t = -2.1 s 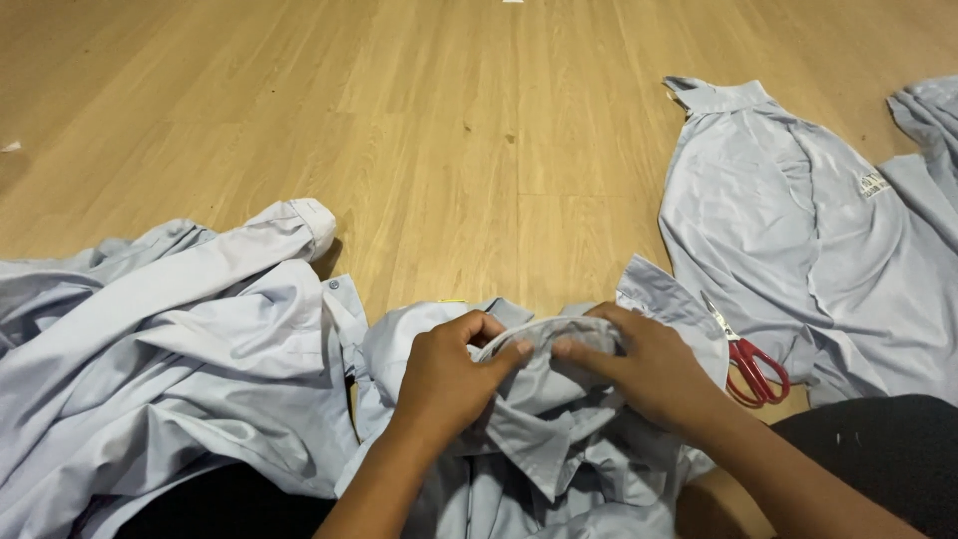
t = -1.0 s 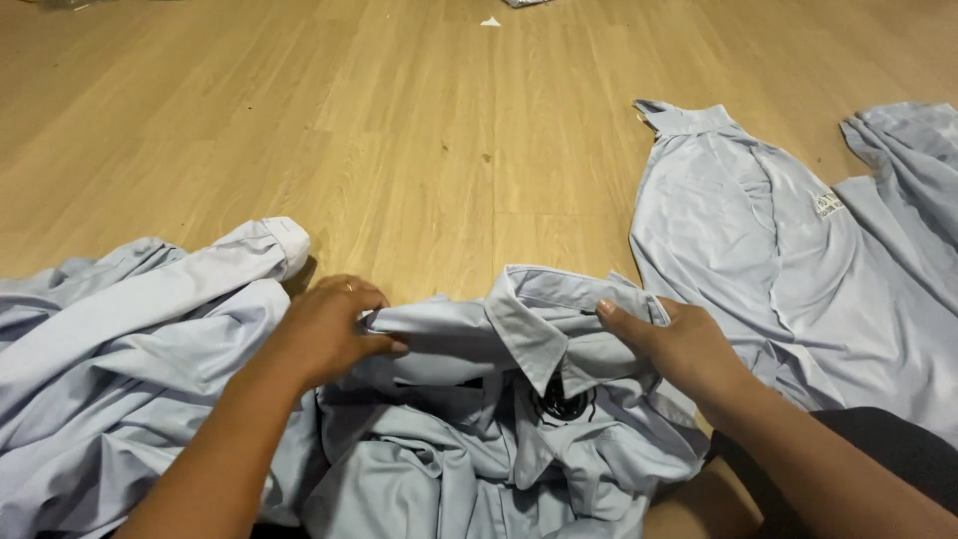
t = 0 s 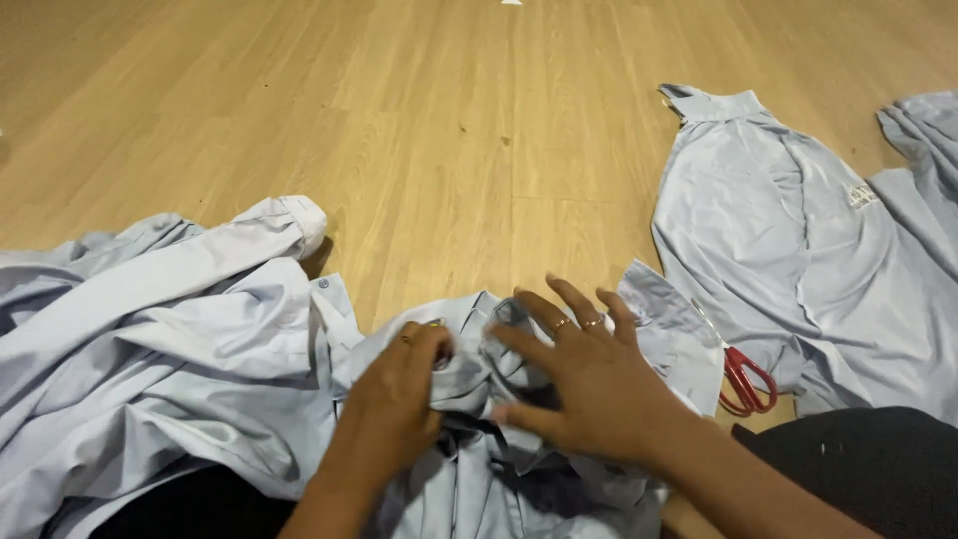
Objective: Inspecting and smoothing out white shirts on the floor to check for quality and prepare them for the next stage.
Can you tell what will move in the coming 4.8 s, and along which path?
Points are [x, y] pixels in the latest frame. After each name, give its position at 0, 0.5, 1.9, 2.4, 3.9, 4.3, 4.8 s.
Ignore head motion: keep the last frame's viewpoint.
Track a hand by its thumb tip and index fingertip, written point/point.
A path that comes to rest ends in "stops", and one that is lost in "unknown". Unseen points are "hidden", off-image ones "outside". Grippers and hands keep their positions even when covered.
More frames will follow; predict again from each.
pale blue shirt with colorful sleeve badge: [501, 449] [495, 443] [512, 437] [516, 439] [521, 447] stops
left hand: [416, 404]/[446, 356] [472, 416]/[455, 320] [451, 321]/[451, 326] [432, 354]/[432, 340] [512, 328]/[514, 329] [418, 321]/[419, 334] [438, 327]/[429, 345]
right hand: [490, 415]/[487, 332] [551, 394]/[551, 369] [583, 378]/[588, 307] [585, 331]/[597, 362] [504, 375]/[505, 342] [548, 370]/[520, 346] [554, 358]/[540, 356]

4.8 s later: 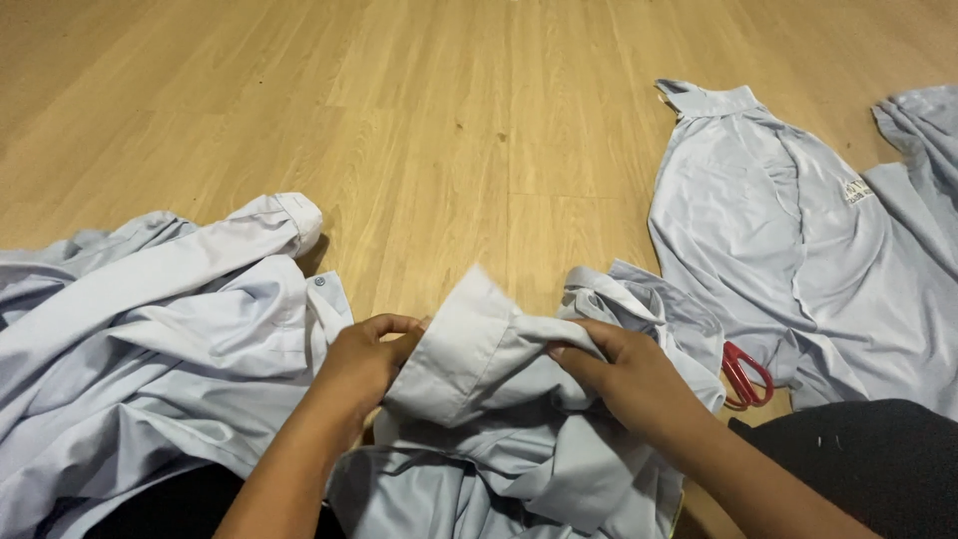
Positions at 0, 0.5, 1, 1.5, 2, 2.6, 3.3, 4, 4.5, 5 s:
pale blue shirt with colorful sleeve badge: [524, 434] [523, 434] [520, 422] [558, 439] [514, 412] [504, 422] [510, 437] [522, 431] [516, 423] [523, 435]
left hand: [436, 320]/[427, 338] [421, 331]/[419, 333] [425, 320]/[402, 295] [573, 420]/[536, 347] [437, 268]/[423, 306] [457, 321]/[479, 316] [506, 380]/[488, 347] [524, 389]/[440, 307] [480, 305]/[485, 271] [550, 356]/[507, 278]
right hand: [552, 351]/[539, 350] [553, 354]/[563, 379] [559, 350]/[556, 323] [583, 357]/[604, 338] [550, 408]/[551, 344] [518, 379]/[508, 317] [547, 352]/[524, 326] [571, 346]/[563, 341] [585, 350]/[589, 297] [551, 349]/[544, 315]

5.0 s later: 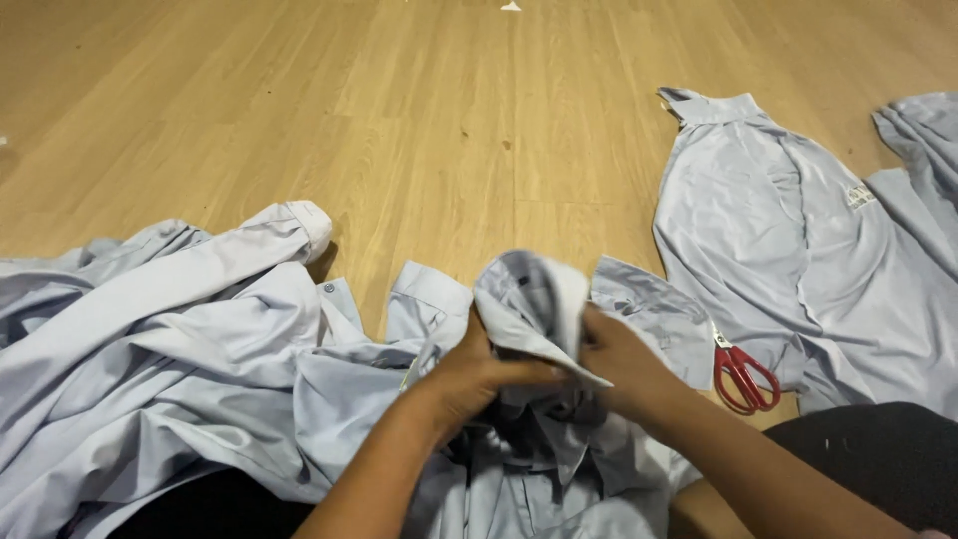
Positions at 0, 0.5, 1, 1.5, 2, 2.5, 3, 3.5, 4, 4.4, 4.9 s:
pale blue shirt with colorful sleeve badge: [531, 442] [351, 327] outside outside [12, 460] [247, 364] stops
pale blue shirt with embroidered lettering: [787, 258] [787, 258] [787, 258] [787, 258] [787, 258] [787, 258] [787, 258] [787, 258] [692, 255] [665, 281] [611, 289]
red-handled scissors: [729, 356] [729, 356] [729, 356] [729, 356] [729, 356] [729, 356] [567, 328] [566, 344] [658, 351] [590, 406] [655, 384]
left hand: [560, 362]/[515, 286] [128, 243]/[142, 239] outside outside outside [293, 346]/[257, 310] [538, 345]/[512, 308] [530, 353]/[526, 297] [456, 372]/[461, 368] [497, 379]/[502, 328] [423, 374]/[429, 377]
right hand: [560, 356]/[552, 322] [341, 459]/[265, 367] [207, 473]/[137, 431] [186, 449]/[111, 391] [275, 386]/[197, 345] [347, 410]/[355, 345] [554, 352]/[550, 310] [568, 378]/[586, 328] [650, 357]/[679, 341] [589, 400]/[601, 401] [635, 384]/[661, 386]

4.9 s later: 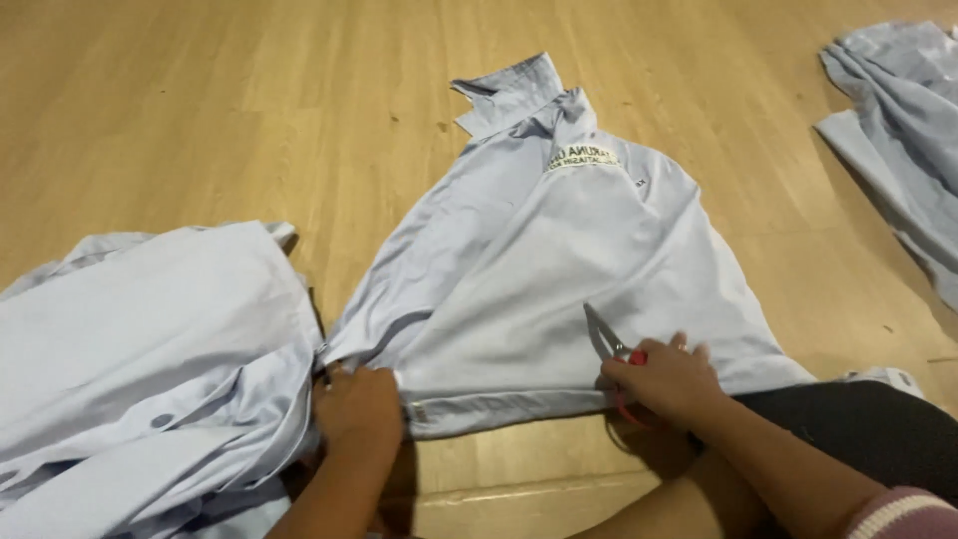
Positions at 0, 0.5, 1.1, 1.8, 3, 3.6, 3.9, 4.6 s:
pale blue shirt with embroidered lettering: [561, 284] [537, 283] [465, 301] [457, 306] [494, 361] [500, 371] [470, 385] [528, 363]
red-handled scissors: [627, 359] [618, 347] [550, 371] [682, 345] [702, 361] stops
left hand: [375, 390]/[385, 389] [502, 419]/[510, 386] [469, 421]/[451, 387] [450, 382]/[459, 372] [577, 457]/[588, 453] [486, 326]/[482, 335] [468, 339]/[474, 337] [561, 399]/[546, 377]
right hand: [602, 376]/[630, 370] [607, 345]/[617, 362] [539, 358]/[551, 376] [676, 357]/[688, 360] [579, 335]/[570, 351] [570, 359]/[572, 335] [590, 335]/[594, 334] [628, 371]/[632, 351]

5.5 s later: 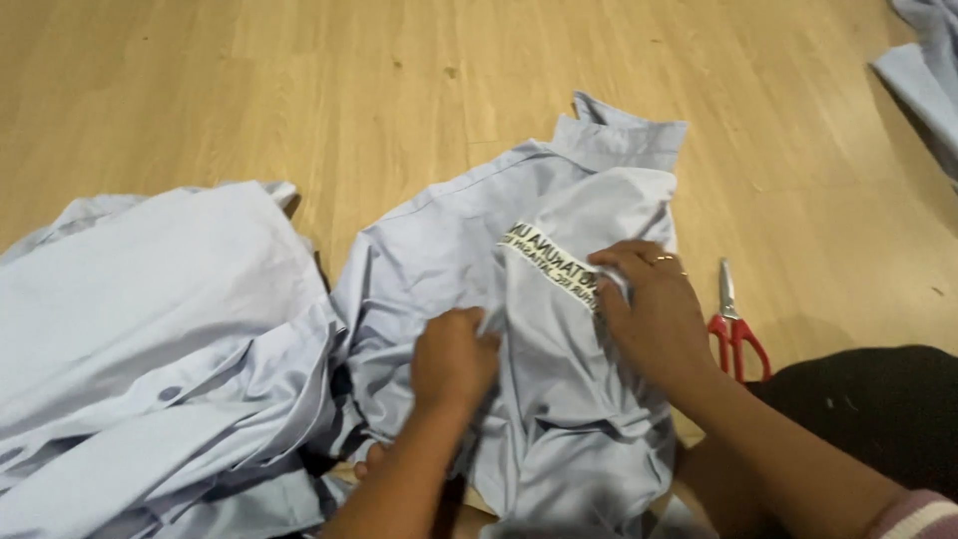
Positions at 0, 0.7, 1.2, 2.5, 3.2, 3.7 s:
pale blue shirt with embroidered lettering: [524, 329] [538, 330] [558, 346] [552, 385] [521, 377] [511, 386]
left hand: [493, 342]/[487, 325] [447, 329]/[405, 281] [653, 442]/[661, 423] [603, 317]/[572, 267] [438, 228]/[416, 239] [381, 281]/[378, 275]
right hand: [600, 285]/[591, 261] [613, 337]/[647, 261] [570, 285]/[590, 287] [555, 283]/[537, 224] [611, 287]/[606, 275] [667, 268]/[662, 260]

